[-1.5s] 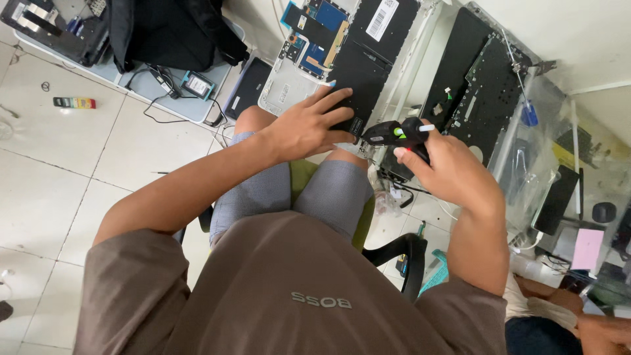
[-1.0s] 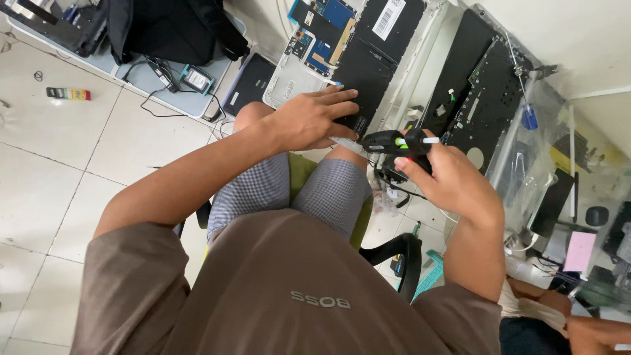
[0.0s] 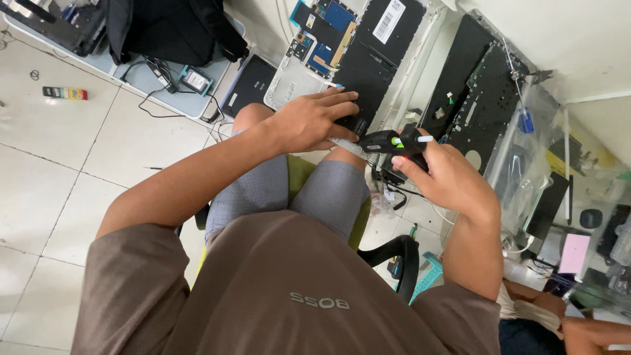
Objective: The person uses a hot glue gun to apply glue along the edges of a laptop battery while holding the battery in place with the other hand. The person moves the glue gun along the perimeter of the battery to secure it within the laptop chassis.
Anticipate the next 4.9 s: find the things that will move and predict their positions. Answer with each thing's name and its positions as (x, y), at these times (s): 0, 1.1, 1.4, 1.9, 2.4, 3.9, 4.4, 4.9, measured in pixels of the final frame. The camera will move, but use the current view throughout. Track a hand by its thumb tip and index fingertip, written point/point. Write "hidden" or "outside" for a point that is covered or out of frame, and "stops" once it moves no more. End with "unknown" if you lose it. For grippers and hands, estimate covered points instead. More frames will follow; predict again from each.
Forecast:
black and green hot glue gun: (396, 144) (392, 144) (419, 147) (414, 125) (419, 173) (379, 117) stops
left hand: (345, 147)/(353, 138) (340, 144)/(352, 139) (337, 144)/(354, 141) (322, 149)/(352, 140) (320, 151)/(349, 139) (328, 156)/(353, 131) stops
right hand: (397, 157)/(395, 135) (402, 161)/(401, 141) (418, 163)/(416, 137) (414, 141)/(413, 116) (420, 194)/(431, 167) (387, 133)/(388, 106) (391, 135)/(391, 114) (384, 128)/(383, 110)

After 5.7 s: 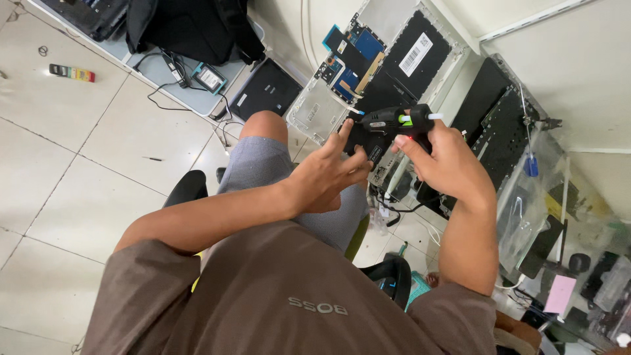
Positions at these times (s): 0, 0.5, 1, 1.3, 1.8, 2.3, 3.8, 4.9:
black and green hot glue gun: (398, 122) (398, 121) (397, 122) (396, 120) (438, 135) (450, 144) (428, 134) (415, 129)
left hand: (337, 189)/(359, 166) (335, 189)/(360, 165) (335, 186)/(361, 165) (344, 189)/(367, 157) (375, 193)/(379, 141) (371, 188)/(382, 141) (365, 189)/(377, 144) (364, 189)/(379, 143)
right hand: (404, 139)/(405, 119) (403, 136)/(405, 116) (404, 137)/(405, 125) (400, 137)/(400, 131) (438, 151)/(440, 132) (453, 160)/(452, 139) (438, 152)/(438, 137) (420, 145)/(421, 138)

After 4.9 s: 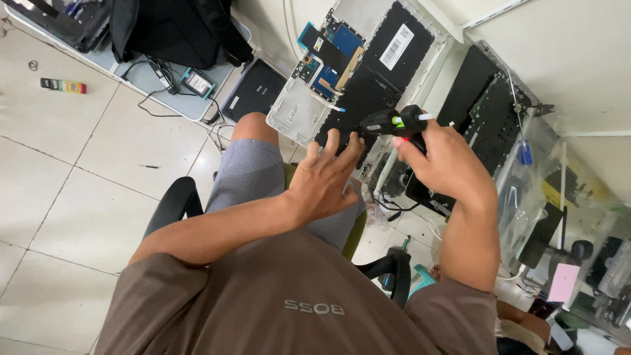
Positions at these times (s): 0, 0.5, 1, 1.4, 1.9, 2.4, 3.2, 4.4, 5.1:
black and green hot glue gun: (394, 124) (406, 131) (398, 134) (432, 130) (428, 215) (388, 210) (373, 162) (369, 163) (413, 218)
silver laptop chassis with black panel and blue board: (361, 79) (360, 85) (359, 88) (359, 87) (361, 85) (366, 89) (366, 87) (355, 91) (360, 89)
left hand: (348, 188)/(360, 140) (345, 195)/(358, 149) (344, 195)/(356, 150) (341, 191)/(354, 150) (342, 187)/(356, 150) (348, 181)/(360, 153) (348, 172)/(361, 150) (340, 186)/(335, 143) (332, 183)/(340, 142)
right hand: (401, 140)/(402, 133) (411, 148)/(409, 132) (403, 152)/(405, 131) (430, 145)/(428, 120) (397, 204)/(438, 207) (358, 178)/(391, 173) (354, 165)/(374, 150) (356, 168)/(367, 164) (401, 220)/(391, 222)

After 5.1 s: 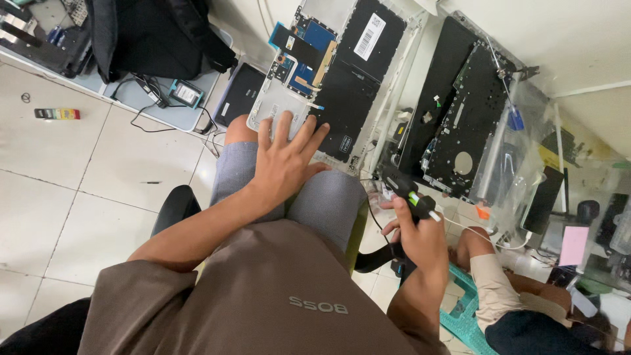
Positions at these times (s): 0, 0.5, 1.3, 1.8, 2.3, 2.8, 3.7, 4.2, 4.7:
black and green hot glue gun: (406, 192) (436, 180) (357, 116) (356, 115) (345, 105) (369, 103) (448, 120) (441, 119) (452, 113)
left hand: (324, 169)/(325, 127) (323, 168)/(323, 128) (323, 150)/(320, 127) (324, 147)/(321, 128) (321, 149)/(321, 127) (321, 152)/(322, 129) (357, 150)/(334, 132) (366, 142)/(351, 115) (362, 141)/(357, 115)
right hand: (395, 196)/(386, 200) (422, 191)/(416, 189) (354, 127)/(364, 123) (352, 126)/(362, 119) (347, 118)/(357, 129) (366, 113)/(368, 117) (448, 129)/(434, 148) (442, 131)/(439, 113) (463, 131)/(448, 97)

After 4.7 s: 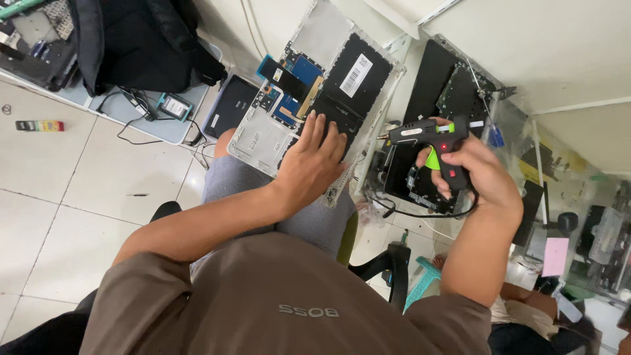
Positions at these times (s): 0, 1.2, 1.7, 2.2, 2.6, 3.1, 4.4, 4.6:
black and green hot glue gun: (434, 138) (388, 123) (382, 119) (378, 118) (382, 123) (415, 118) (410, 100) (409, 102)
silver laptop chassis with black panel and blue board: (319, 102) (317, 101) (316, 101) (316, 101) (312, 107) (310, 114) stops
left hand: (348, 162)/(343, 137) (333, 161)/(346, 135) (330, 159)/(344, 133) (331, 159)/(343, 134) (331, 167)/(339, 141) (331, 178)/(338, 146) (360, 159)/(356, 119) (360, 161)/(356, 120)
right hand: (444, 156)/(429, 122) (390, 133)/(382, 113) (386, 133)/(379, 111) (381, 133)/(382, 133) (384, 137)/(380, 120) (421, 131)/(411, 112) (414, 112)/(410, 100) (410, 112)/(408, 102)

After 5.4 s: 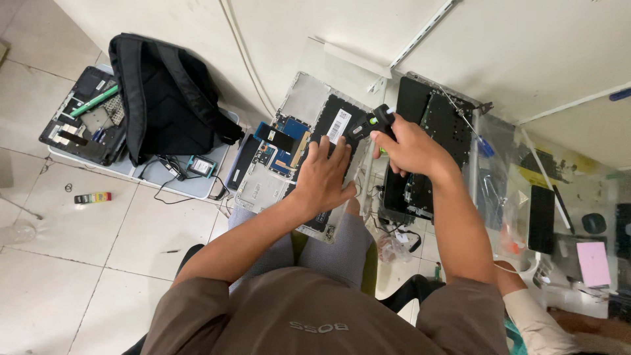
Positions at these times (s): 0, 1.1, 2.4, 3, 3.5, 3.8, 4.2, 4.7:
black and green hot glue gun: (372, 123) (351, 125) (333, 121) (387, 101) (409, 141) (400, 141) (411, 130) (382, 90)
left hand: (353, 183)/(346, 148) (363, 197)/(346, 156) (359, 195)/(344, 157) (340, 168)/(340, 151) (334, 157)/(341, 148) (339, 155)/(341, 151) (346, 146)/(344, 137) (353, 148)/(350, 136)
right hand: (382, 135)/(382, 130) (360, 136)/(358, 137) (345, 132)/(353, 112) (387, 107)/(388, 108) (417, 154)/(416, 154) (407, 156)/(410, 143) (413, 140)/(416, 137) (383, 97)/(387, 98)

